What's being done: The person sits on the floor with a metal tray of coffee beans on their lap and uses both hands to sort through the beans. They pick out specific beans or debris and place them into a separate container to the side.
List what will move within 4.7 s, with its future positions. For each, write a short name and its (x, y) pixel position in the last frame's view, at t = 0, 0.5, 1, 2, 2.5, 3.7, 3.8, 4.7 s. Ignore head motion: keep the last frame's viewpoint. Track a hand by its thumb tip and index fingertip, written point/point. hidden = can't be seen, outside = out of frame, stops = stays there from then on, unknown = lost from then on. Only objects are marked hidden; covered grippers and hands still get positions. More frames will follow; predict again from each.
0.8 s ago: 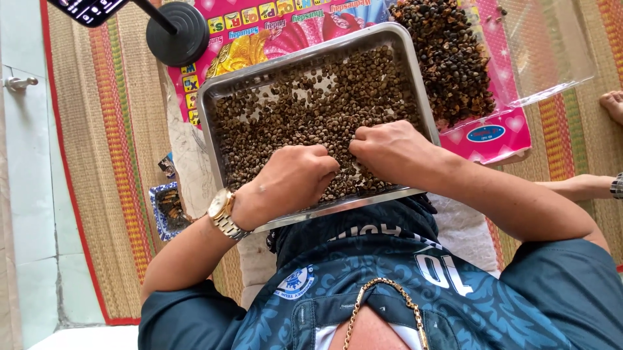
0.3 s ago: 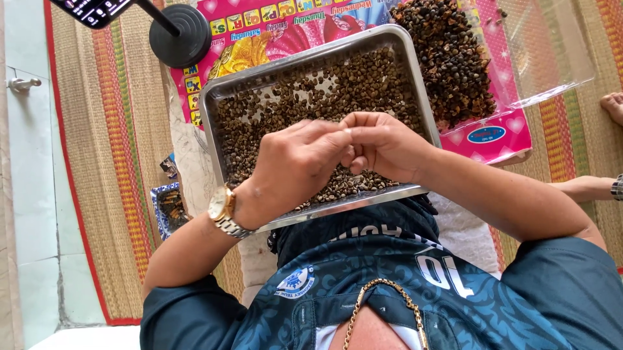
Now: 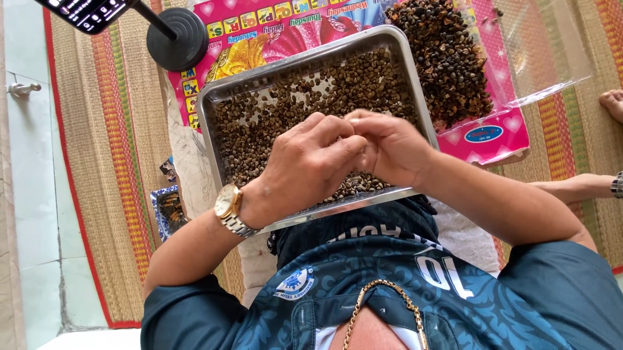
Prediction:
small pinch of coffee beans: (350, 126) (453, 64) hidden hidden hidden hidden hidden hidden
left hand: (361, 151)/(363, 146) (298, 147)/(296, 131) (292, 145)/(293, 124) (293, 181)/(296, 165) (303, 203)/(304, 189) (314, 205)/(316, 197) (312, 206)/(312, 196) (311, 204)/(312, 194)
right hand: (353, 118)/(343, 120) (457, 60)/(459, 62) (457, 58)/(455, 57) (397, 141)/(396, 138) (404, 98)/(400, 98) (390, 105)/(386, 109) (390, 100)/(397, 105) (396, 110)/(388, 107)

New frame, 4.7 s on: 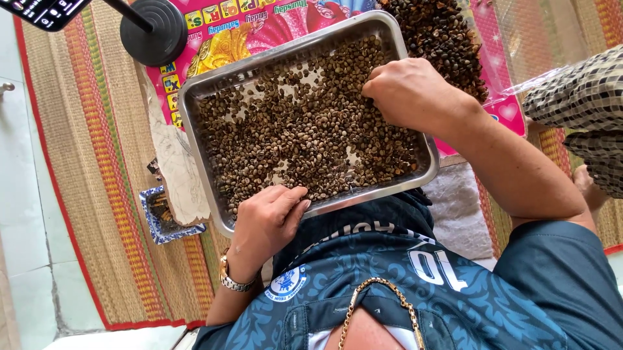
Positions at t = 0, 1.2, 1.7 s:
right hand: (387, 100)/(378, 97) (374, 97)/(365, 97) (384, 112)/(385, 114)

